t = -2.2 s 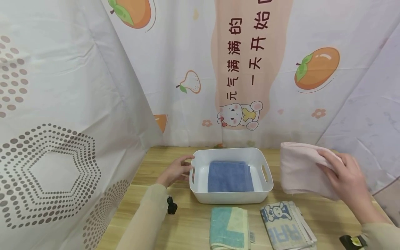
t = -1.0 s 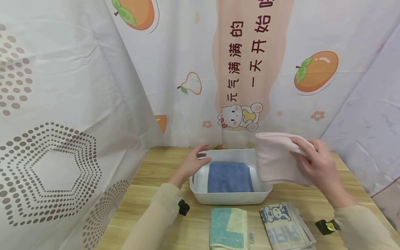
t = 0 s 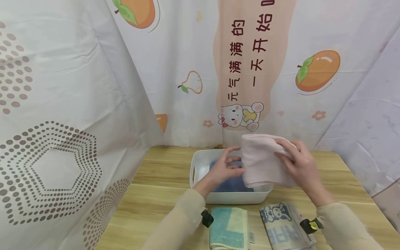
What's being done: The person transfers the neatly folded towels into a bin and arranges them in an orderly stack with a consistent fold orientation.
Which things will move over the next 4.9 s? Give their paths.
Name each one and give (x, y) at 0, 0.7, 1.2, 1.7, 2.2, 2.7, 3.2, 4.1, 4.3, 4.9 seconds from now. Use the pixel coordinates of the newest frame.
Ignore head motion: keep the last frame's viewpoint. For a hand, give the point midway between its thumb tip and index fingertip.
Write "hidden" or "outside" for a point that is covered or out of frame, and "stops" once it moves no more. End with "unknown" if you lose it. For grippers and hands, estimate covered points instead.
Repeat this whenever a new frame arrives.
pale pink folded towel: (267, 160) (264, 165) (260, 166) (258, 165) (253, 161) (251, 159) (250, 159) (258, 166) (258, 167) (256, 170)
left hand: (242, 159) (244, 159) (240, 158) (238, 156) (235, 153) (232, 151) (232, 152) (234, 158) stops
right hand: (277, 148) (273, 151) (271, 153) (274, 153) (274, 157) (271, 161) (272, 164) (281, 152) (281, 152) (277, 149)

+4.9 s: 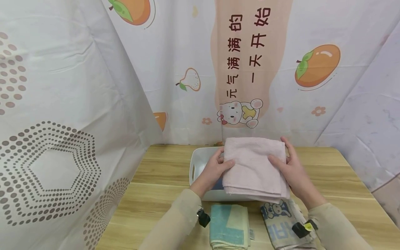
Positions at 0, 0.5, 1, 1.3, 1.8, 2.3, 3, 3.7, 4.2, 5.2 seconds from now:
pale pink folded towel: (255, 167) (249, 167) (242, 162) (238, 159) (234, 158) (232, 161) (231, 165) (229, 170) stops
left hand: (233, 155) (227, 155) (217, 152) (214, 150) (210, 149) (209, 153) (209, 157) (213, 165) (213, 168) (213, 173)
right hand: (277, 146) (271, 147) (265, 145) (258, 143) (252, 143) (248, 145) (246, 151) (241, 160) (241, 166) (243, 171)

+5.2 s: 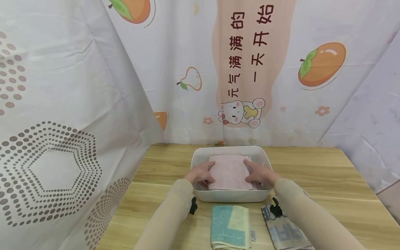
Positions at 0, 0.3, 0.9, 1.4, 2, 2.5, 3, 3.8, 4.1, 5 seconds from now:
left hand: (214, 174) (214, 174) (213, 171) (207, 163) (196, 157) (194, 158) (192, 162) stops
right hand: (244, 171) (245, 172) (245, 170) (248, 168) (252, 166) (256, 166) (262, 163) (284, 169) (293, 176) (302, 197)

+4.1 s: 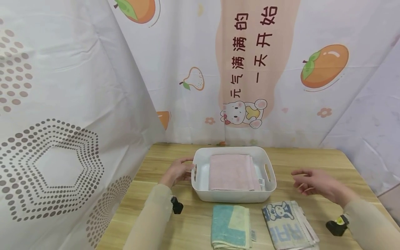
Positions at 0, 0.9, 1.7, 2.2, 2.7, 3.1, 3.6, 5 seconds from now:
right hand: (294, 177) (302, 198) (299, 206) (299, 212) stops

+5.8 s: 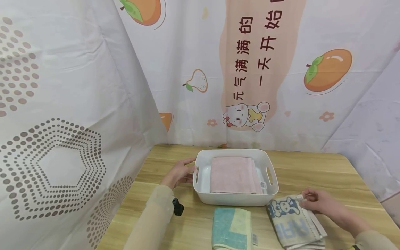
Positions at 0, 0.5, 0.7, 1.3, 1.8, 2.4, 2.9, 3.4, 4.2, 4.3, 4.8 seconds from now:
cream towel with blue cartoon print: (296, 222) (304, 209) (305, 203) (303, 188) (294, 179) (283, 174) (274, 171) (265, 169) (248, 161) (247, 160) (241, 157)
left hand: (194, 164) (195, 164) (195, 164) (195, 164) (195, 163) (211, 151) (236, 156) (248, 167) (236, 158) (235, 157) (230, 154)
right hand: (302, 203) (314, 191) (317, 186) (320, 172) (311, 163) (300, 159) (292, 157) (281, 156) (266, 148) (263, 149) (250, 158)

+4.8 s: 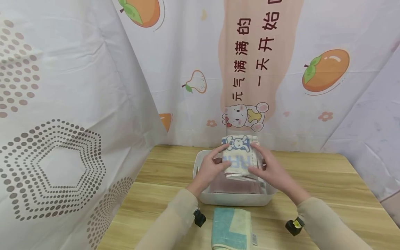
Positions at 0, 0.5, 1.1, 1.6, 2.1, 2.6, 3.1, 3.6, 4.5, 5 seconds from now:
cream towel with blue cartoon print: (240, 157) (237, 161) (234, 168) (234, 173) stops
left hand: (230, 154) (227, 157) (226, 165) (225, 172) (225, 175) (224, 176) (223, 177) (223, 181) (223, 203) (223, 216)
right hand: (249, 157) (245, 160) (241, 167) (239, 173) (242, 176) (243, 177) (247, 178) (252, 182) (262, 196) (264, 211)

